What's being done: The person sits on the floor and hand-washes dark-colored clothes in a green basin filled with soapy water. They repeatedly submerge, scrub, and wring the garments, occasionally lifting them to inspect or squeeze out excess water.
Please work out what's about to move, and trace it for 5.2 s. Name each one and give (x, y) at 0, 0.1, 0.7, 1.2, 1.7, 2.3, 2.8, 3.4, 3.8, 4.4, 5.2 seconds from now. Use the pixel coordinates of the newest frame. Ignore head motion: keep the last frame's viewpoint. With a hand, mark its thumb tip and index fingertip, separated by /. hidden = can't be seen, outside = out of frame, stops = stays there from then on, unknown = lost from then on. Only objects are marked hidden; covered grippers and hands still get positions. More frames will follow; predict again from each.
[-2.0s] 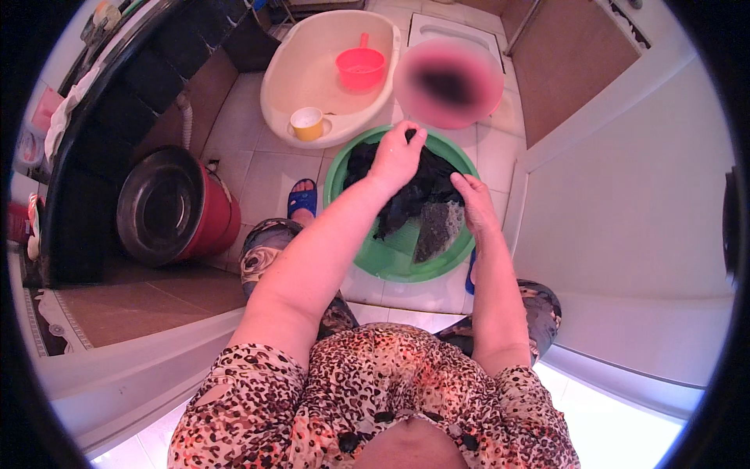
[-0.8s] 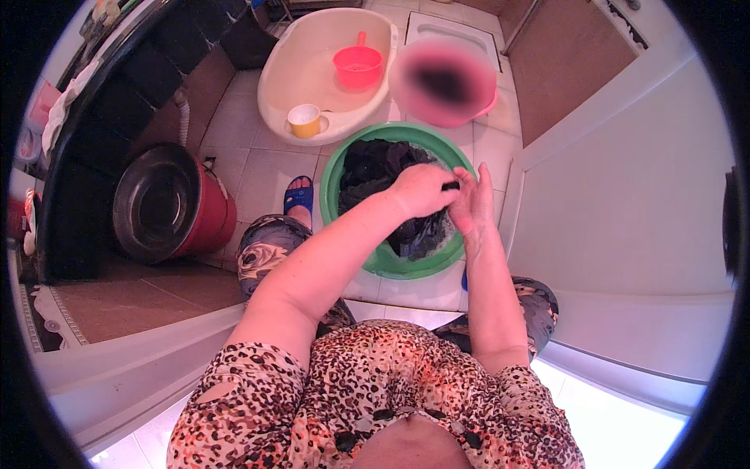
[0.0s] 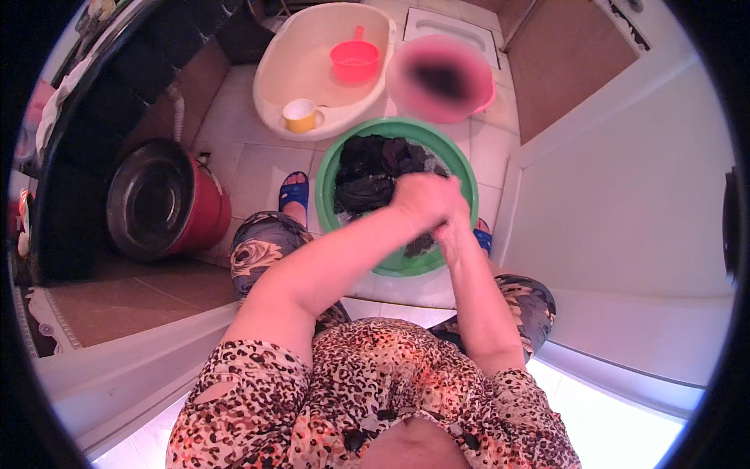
small black garment with rhinestones: (427, 232) (437, 197) (437, 177) (428, 208) (427, 226) (444, 204) (423, 231) (426, 213) (428, 217) (421, 225) (444, 188)
left hand: (450, 189)/(437, 194) (459, 204)/(447, 208) (432, 165)/(430, 157) (472, 230)/(462, 227) (445, 174)/(434, 183) (430, 200)/(434, 192) (471, 269)/(466, 260) (418, 177)/(406, 183) (422, 152)/(442, 172) (444, 185)/(432, 194) (442, 176)/(438, 162)
right hand: (452, 176)/(430, 177) (449, 182)/(440, 180) (460, 176)/(445, 176) (452, 201)/(439, 187) (444, 184)/(425, 184) (468, 190)/(453, 186) (433, 215)/(424, 203) (441, 188)/(425, 189) (456, 188)/(437, 185) (447, 191)/(431, 186) (464, 183)/(451, 188)

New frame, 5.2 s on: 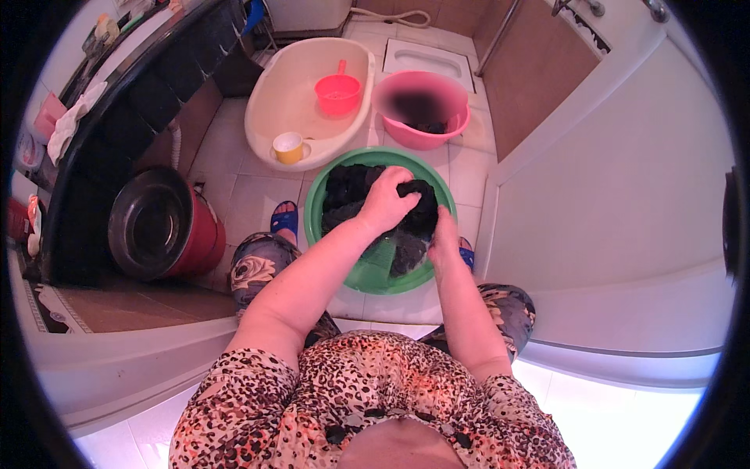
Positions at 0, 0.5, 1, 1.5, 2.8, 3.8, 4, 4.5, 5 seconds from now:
small black garment with rhinestones: (420, 209) (433, 239) (412, 252) (408, 221) (413, 214) (399, 249) (391, 234) (432, 234) (415, 242)
left hand: (416, 197)/(411, 184) (436, 241)/(439, 226) (429, 220)/(422, 222) (405, 172)/(397, 183) (417, 185)/(417, 183) (410, 185)/(398, 201) (395, 162)/(390, 182) (456, 254)/(442, 252) (425, 233)/(414, 218)
right hand: (439, 203)/(427, 209) (418, 223)/(400, 223) (421, 219)/(406, 216) (432, 207)/(412, 205) (453, 204)/(439, 202) (406, 212)/(397, 216) (391, 244)/(395, 233) (442, 212)/(426, 212) (465, 199)/(440, 203)

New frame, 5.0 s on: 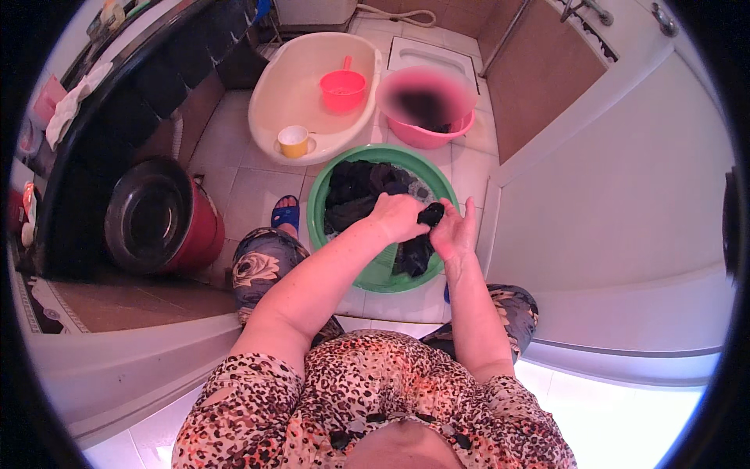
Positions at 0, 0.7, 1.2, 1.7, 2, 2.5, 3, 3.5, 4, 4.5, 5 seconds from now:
small black garment with rhinestones: (418, 242) (416, 233) (411, 248) (425, 226) (432, 217) (421, 231) (414, 237) (420, 229) (418, 229) (426, 251) (419, 258)
left hand: (429, 232)/(418, 217) (456, 242)/(436, 239) (430, 212)/(423, 214) (425, 212)/(425, 206) (461, 251)/(457, 233) (464, 258)/(449, 254) (414, 187)/(403, 194) (429, 243)/(425, 233) (417, 240)/(419, 240) (464, 221)/(461, 225) (460, 216)/(447, 216)
right hand: (468, 199)/(443, 202) (425, 218)/(411, 216) (434, 213)/(417, 211) (454, 205)/(443, 196) (453, 217)/(438, 202) (434, 224)/(427, 218) (436, 242)/(425, 239) (421, 248)/(415, 247) (419, 243)/(412, 243) (452, 223)/(432, 215) (438, 205)/(424, 198)

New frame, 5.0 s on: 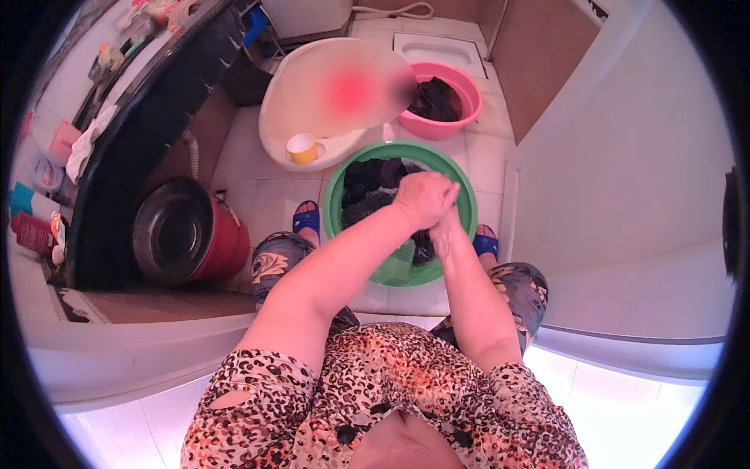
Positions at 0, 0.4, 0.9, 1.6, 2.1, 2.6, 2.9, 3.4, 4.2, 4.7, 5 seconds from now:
small black garment with rhinestones: (424, 237) (401, 192) (396, 186) (427, 189) (400, 201) (429, 208) (426, 191) (431, 214) (435, 217) (438, 211) (436, 219)
left hand: (455, 190)/(443, 193) (395, 137)/(387, 150) (384, 119)/(381, 132) (401, 171)/(421, 210) (408, 163)/(416, 181) (435, 215)/(439, 216) (422, 185)/(437, 194) (440, 208)/(445, 220) (427, 243)/(420, 226) (434, 194)/(460, 217) (438, 203)/(459, 219)
right hand: (438, 185)/(426, 180) (416, 203)/(416, 191) (418, 205)/(422, 192) (438, 195)/(431, 166) (412, 220)/(401, 205) (439, 188)/(436, 180) (451, 180)/(433, 178) (441, 174)/(438, 178) (431, 188)/(431, 195) (484, 171)/(453, 149) (453, 194)/(435, 189)

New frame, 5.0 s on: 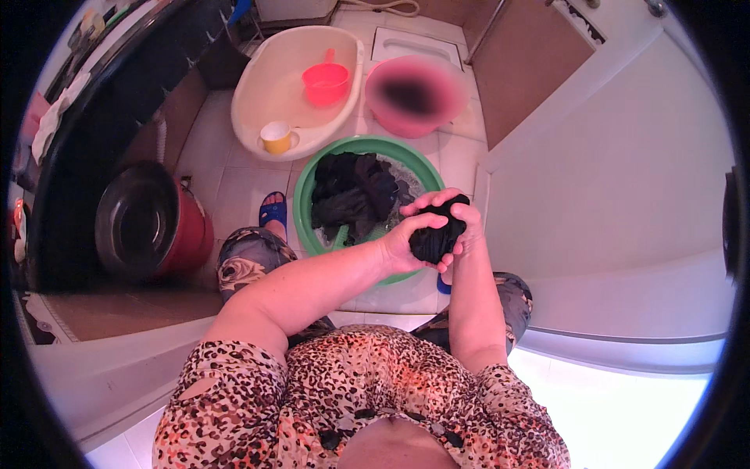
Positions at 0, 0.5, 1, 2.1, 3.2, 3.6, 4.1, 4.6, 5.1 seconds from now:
small black garment with rhinestones: (437, 231) (425, 215) (413, 234) (416, 216) (402, 180) (418, 186) (388, 177) (399, 193) (389, 202)
left hand: (441, 214)/(458, 232) (434, 234)/(417, 209) (413, 247)/(399, 221) (404, 225)/(408, 199) (400, 168)/(395, 140) (377, 193)/(379, 166) (364, 120)/(370, 128) (363, 153)/(351, 154) (377, 160)/(372, 162)
right hand: (459, 208)/(438, 199) (421, 185)/(412, 183) (415, 204)/(408, 210) (424, 196)/(413, 201) (420, 187)/(417, 177) (454, 168)/(448, 162) (438, 176)/(426, 173) (463, 170)/(451, 166) (440, 186)/(438, 182)

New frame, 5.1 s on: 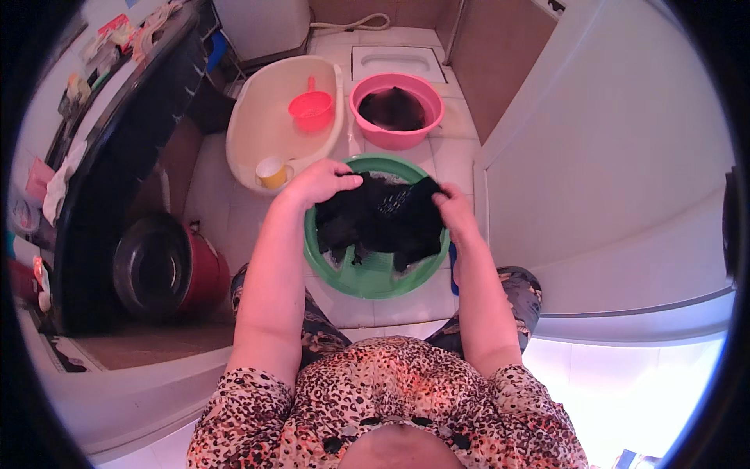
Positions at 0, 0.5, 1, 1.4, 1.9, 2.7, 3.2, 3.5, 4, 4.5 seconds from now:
small black garment with rhinestones: (389, 217) (382, 111) (395, 107) stops
long dark gray garment: (346, 236) (346, 236) (346, 236) (376, 206) (375, 218) (358, 212) (257, 175) (271, 168) (344, 134) (361, 171)
left hand: (363, 180)/(360, 182) (390, 76)/(389, 82) (383, 177)/(386, 175) (371, 225)/(370, 219) (360, 222)/(354, 218) (378, 187)/(375, 191) (357, 124)/(364, 130) (288, 89)/(309, 85) (267, 83)/(295, 75) (361, 143)/(362, 150)
right hand: (432, 193)/(431, 190) (391, 263)/(398, 257) (385, 283)/(388, 272) (385, 281)/(389, 270) (389, 280)/(393, 271) (399, 249)/(408, 238) (369, 193)/(377, 183) (377, 160)/(376, 156) (419, 65)/(406, 66) (427, 81)/(416, 87)

